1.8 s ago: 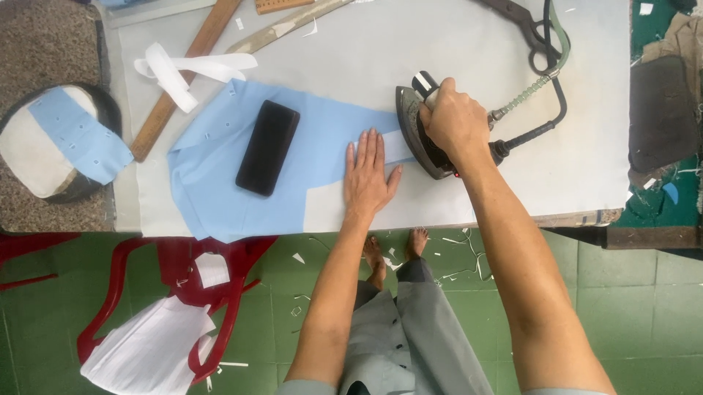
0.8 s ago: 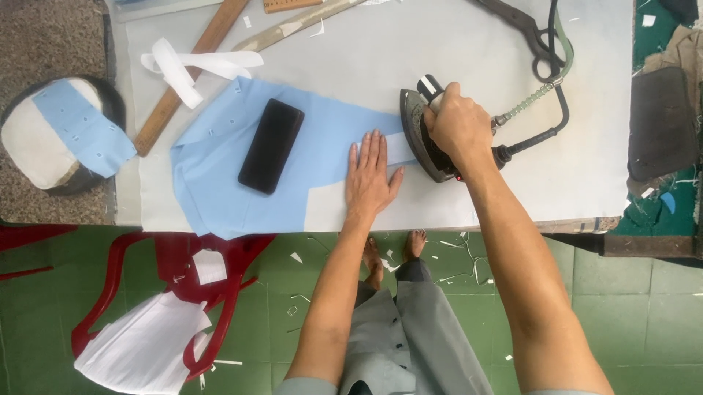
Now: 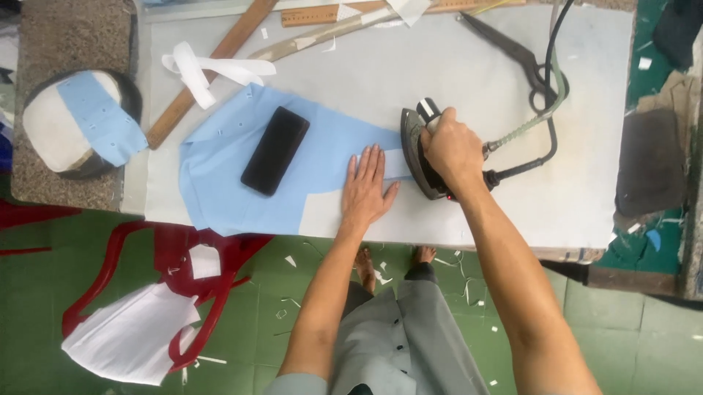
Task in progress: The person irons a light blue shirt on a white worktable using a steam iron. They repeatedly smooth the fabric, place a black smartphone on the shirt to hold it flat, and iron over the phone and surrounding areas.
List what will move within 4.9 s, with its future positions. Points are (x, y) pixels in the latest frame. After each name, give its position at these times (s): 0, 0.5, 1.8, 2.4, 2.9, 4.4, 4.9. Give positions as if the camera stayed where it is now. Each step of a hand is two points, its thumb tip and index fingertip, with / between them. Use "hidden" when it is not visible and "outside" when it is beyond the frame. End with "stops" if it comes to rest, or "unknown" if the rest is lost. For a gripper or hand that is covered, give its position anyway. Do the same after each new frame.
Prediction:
steam iron: (431, 153) (453, 157) (401, 161) (370, 166) (359, 166) (451, 153) (388, 158)
left hand: (400, 182)/(384, 151) (379, 181)/(353, 159) (335, 199)/(301, 210) (334, 201)/(301, 210) (333, 204)/(300, 214) (400, 171)/(371, 154) (364, 191)/(344, 172)
right hand: (424, 133)/(444, 130) (437, 150)/(450, 138) (382, 170)/(391, 146) (350, 173)/(363, 150) (339, 170)/(350, 151) (437, 148)/(444, 136) (368, 151)/(378, 131)

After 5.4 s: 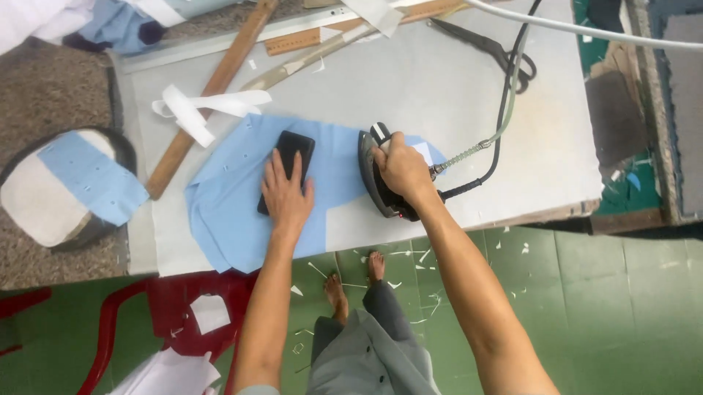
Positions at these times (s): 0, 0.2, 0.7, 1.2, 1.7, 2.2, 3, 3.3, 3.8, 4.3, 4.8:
steam iron: (389, 174) (387, 180) (383, 163) (381, 150) (384, 161) (382, 159) (384, 158) (386, 158) (426, 150) (477, 137) (473, 137)
left hand: (309, 181)/(298, 156) (304, 182)/(294, 154) (356, 179)/(337, 151) (356, 178)/(335, 152) (353, 175)/(335, 151) (354, 162)/(337, 136) (353, 160)/(337, 136) (353, 160)/(337, 135) (356, 159)/(340, 135) (412, 181)/(389, 156) (413, 180)/(389, 157)
right hand: (374, 150)/(392, 150) (379, 164)/(396, 160) (380, 148)/(396, 143) (378, 135)/(392, 131) (378, 142)/(394, 138) (380, 144)/(393, 141) (378, 140)/(392, 137) (378, 142)/(392, 139) (408, 148)/(415, 134) (469, 151)/(471, 133) (462, 151)/(465, 131)

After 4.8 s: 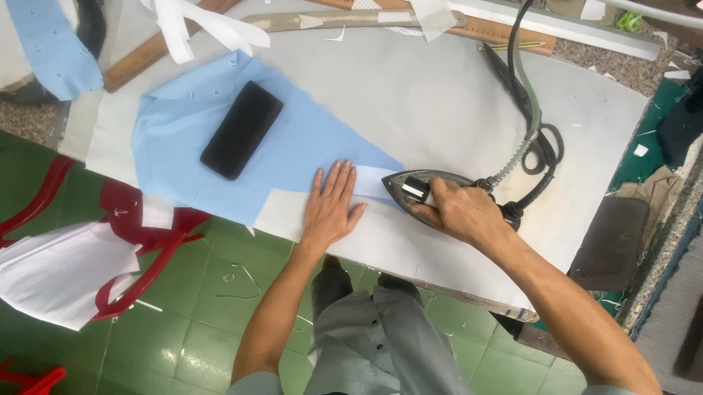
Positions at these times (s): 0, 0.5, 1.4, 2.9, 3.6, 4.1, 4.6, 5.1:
steam iron: (437, 200) (381, 182) (401, 191) (345, 176) (361, 182) (358, 184) (366, 192) (363, 187)
black smartphone: (242, 129) (239, 124) (219, 148) (226, 157) (202, 158) (219, 164) (236, 174) (224, 167)
left hand: (366, 205)/(356, 169) (260, 144)/(241, 113) (353, 205)/(343, 174) (251, 165)/(218, 143) (225, 158)/(191, 145) (243, 169)/(212, 147) (262, 177)/(237, 156) (233, 172)/(218, 153)
right hand: (417, 209)/(435, 189) (365, 191)/(380, 174) (382, 203)/(397, 187) (321, 184)/(325, 155) (338, 179)/(355, 168) (344, 183)/(353, 170) (354, 192)/(365, 177) (351, 189)/(364, 174)

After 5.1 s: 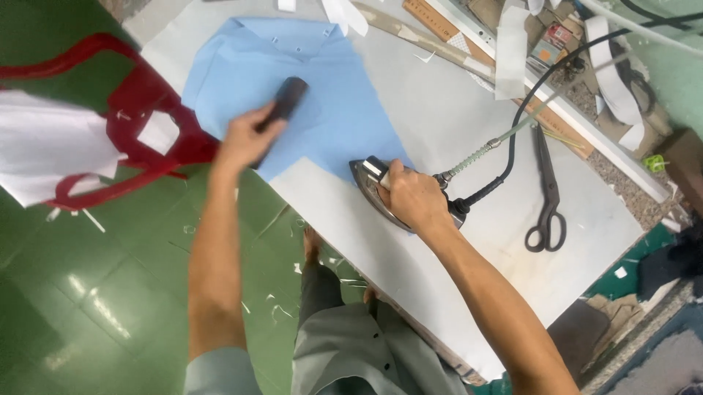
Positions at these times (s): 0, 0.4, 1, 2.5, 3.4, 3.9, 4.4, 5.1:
steam iron: (393, 194) (396, 188) (399, 194) (431, 217) (384, 164) (371, 163) (380, 158) (376, 162)
black smartphone: (277, 118) (244, 97) (277, 115) (279, 118) (278, 116) (329, 90) stops
left hand: (280, 126)/(275, 105) (276, 111)/(255, 76) (299, 125)/(293, 97) (387, 218)/(385, 179) (289, 143)/(281, 95) (329, 115)/(351, 84) stops
right hand: (382, 190)/(399, 183) (380, 191)/(396, 181) (381, 193)/(397, 185) (423, 209)/(439, 208) (380, 143)/(397, 153) (377, 140)/(386, 162) (392, 133)/(401, 155) (387, 138)/(395, 161)

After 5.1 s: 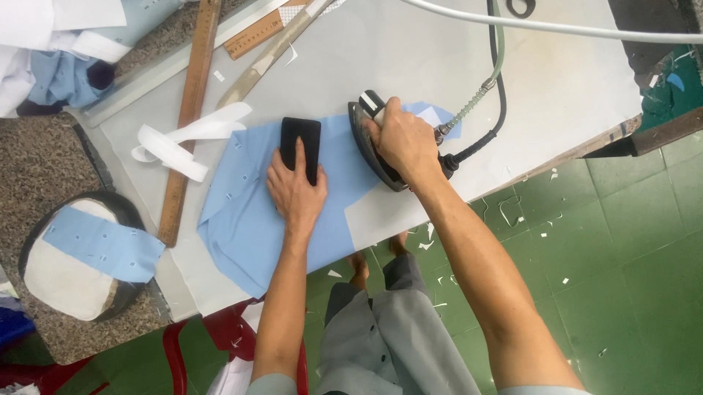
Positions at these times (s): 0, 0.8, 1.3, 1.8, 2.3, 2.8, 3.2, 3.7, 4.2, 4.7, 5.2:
steam iron: (384, 144) (383, 144) (383, 144) (392, 144) (459, 94) (458, 102) (406, 135) (406, 135) (408, 135) (410, 134) (413, 137)
black smartphone: (298, 163) (297, 163) (297, 164) (299, 161) (298, 161) (298, 161) (296, 173) (282, 208) (281, 207) (284, 207) (311, 203)
left hand: (318, 167)/(300, 140) (317, 167)/(299, 141) (317, 167)/(298, 140) (321, 166)/(294, 139) (405, 164)/(377, 142) (391, 165)/(360, 147) (314, 186)/(289, 171) (303, 197)/(260, 197) (303, 197)/(260, 197) (303, 196)/(261, 198) (326, 192)/(290, 200)
right hand: (367, 125)/(391, 125) (367, 123)/(391, 124) (369, 123)/(390, 124) (364, 130)/(388, 124) (443, 115)/(449, 91) (447, 121)/(450, 96) (395, 165)/(396, 139) (394, 161)/(396, 137) (396, 160)/(397, 138) (398, 160)/(398, 137) (401, 162)/(397, 140)

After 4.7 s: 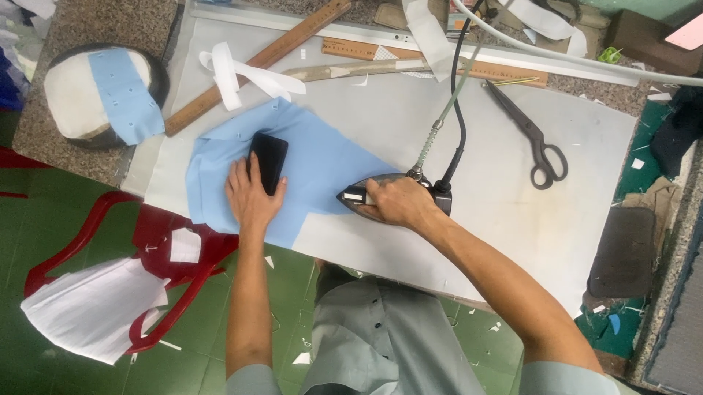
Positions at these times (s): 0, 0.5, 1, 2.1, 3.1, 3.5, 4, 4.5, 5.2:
steam iron: (387, 199) (389, 203) (392, 204) (393, 212) (393, 213) (391, 210) (385, 202) (421, 204) (432, 198)
black smartphone: (264, 176) (285, 189) (284, 185) (284, 185) (284, 184) (283, 183) (282, 183) (282, 190) (282, 190)
left hand: (284, 179)/(254, 156) (303, 190)/(273, 174) (301, 189)/(270, 172) (301, 188)/(272, 175) (301, 188)/(273, 175) (300, 187)/(272, 174) (299, 187)/(271, 173) (393, 229)/(378, 198) (397, 229)/(380, 197)
right hand: (364, 209)/(378, 194) (366, 212)/(376, 196) (381, 211)/(390, 199) (381, 213)/(387, 200) (376, 214)/(387, 200) (367, 214)/(385, 199) (366, 207)/(383, 194) (400, 201)/(422, 193) (414, 202)/(434, 191)

